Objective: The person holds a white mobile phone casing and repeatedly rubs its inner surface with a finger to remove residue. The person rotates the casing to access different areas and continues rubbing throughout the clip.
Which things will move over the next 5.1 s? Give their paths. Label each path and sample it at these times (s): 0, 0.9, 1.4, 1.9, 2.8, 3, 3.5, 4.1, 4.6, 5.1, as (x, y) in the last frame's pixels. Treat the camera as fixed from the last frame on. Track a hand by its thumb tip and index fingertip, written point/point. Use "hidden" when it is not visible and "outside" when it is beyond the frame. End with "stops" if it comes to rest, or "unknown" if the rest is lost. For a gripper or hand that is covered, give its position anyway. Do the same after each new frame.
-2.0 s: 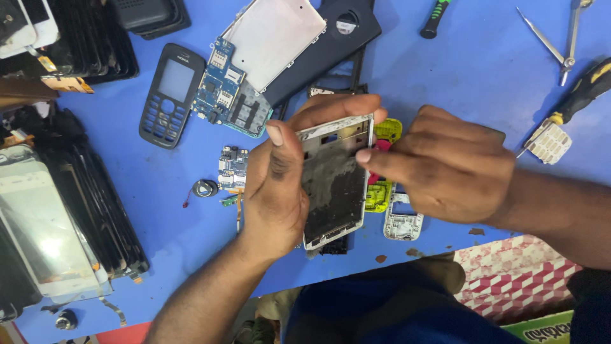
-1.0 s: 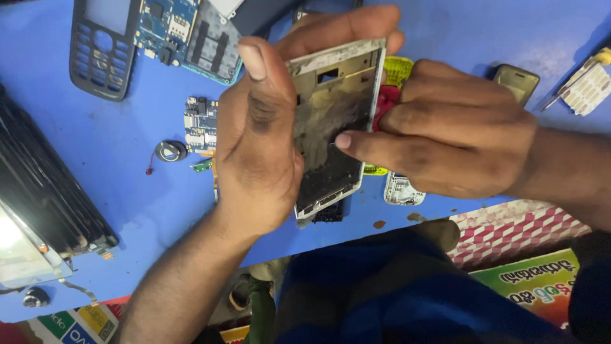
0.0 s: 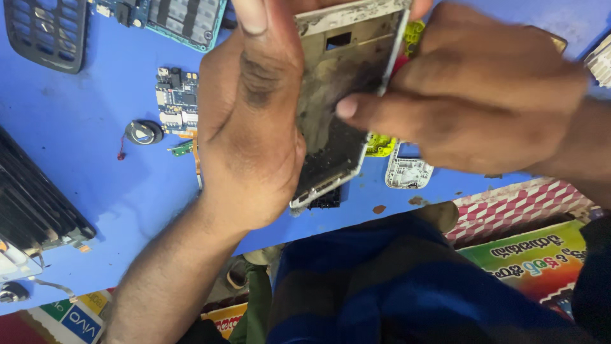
white phone casing: (339, 100) (333, 97) (336, 99) (332, 93) (329, 100) (331, 99) (331, 99) (327, 95) stops
left hand: (248, 33)/(332, 28) (253, 49)/(311, 24) (248, 1)/(288, 98) (256, 34)/(289, 74) (255, 70)/(266, 34) (265, 90)/(283, 22) (259, 95)/(263, 33) (252, 78)/(260, 8) (255, 83)/outside (253, 59)/(263, 7)
right hand: (363, 124)/(336, 116) (374, 120)/(345, 116) (373, 129)/(333, 130) (373, 148)/(358, 137) (362, 130)/(330, 122) (373, 121)/(347, 117) (382, 120)/(359, 116) (378, 134)/(355, 124) (391, 110)/(372, 109) (361, 124)/(343, 119)

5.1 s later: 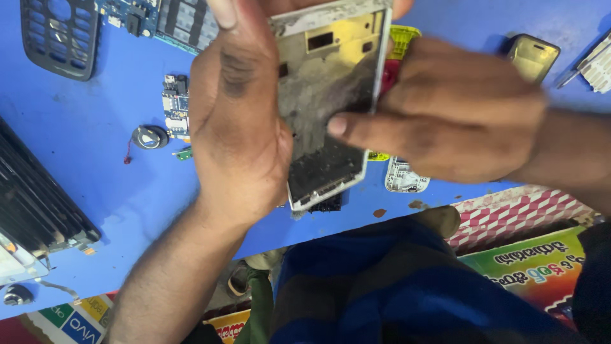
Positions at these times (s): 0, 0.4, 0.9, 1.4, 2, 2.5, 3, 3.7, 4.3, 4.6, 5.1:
white phone casing: (327, 103) (323, 101) (339, 107) (327, 102) (327, 121) (206, 64) (236, 74) (321, 101) (312, 114) (313, 110) (323, 112)
left hand: (257, 71)/(267, 24) (267, 85)/(274, 33) (243, 51)/(316, 37) (209, 51)/(345, 18) (194, 13)/(366, 9) (262, 41)/outside (307, 4)/outside outside (182, 41)/(311, 30) (196, 16)/(287, 49) (227, 20)/(280, 99)
right hand: (358, 133)/(341, 128) (358, 142)/(334, 135) (362, 132)/(343, 123) (366, 126)/(340, 128) (354, 147)/(332, 138) (351, 140)/(327, 128) (347, 143)/(345, 122) (355, 136)/(342, 126) (354, 147)/(335, 145) (339, 156)/(309, 149) (345, 152)/(326, 148)

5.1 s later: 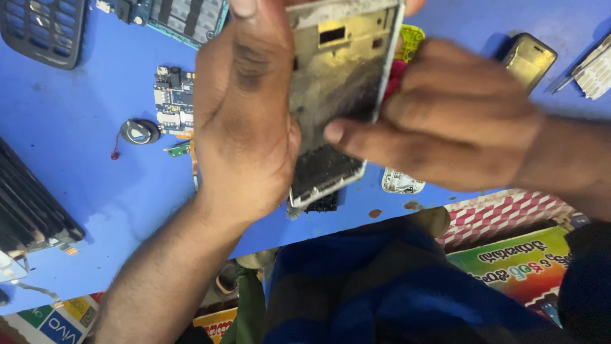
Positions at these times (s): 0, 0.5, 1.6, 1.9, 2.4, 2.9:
left hand: outside/(288, 87) (265, 91)/(277, 30) (260, 86)/outside (224, 52)/(339, 7) (254, 57)/outside (260, 91)/(264, 19)
right hand: (354, 143)/(336, 138) (355, 148)/(329, 137) (337, 157)/(315, 150) (377, 135)/(357, 129) (356, 151)/(327, 138) (366, 149)/(346, 134)

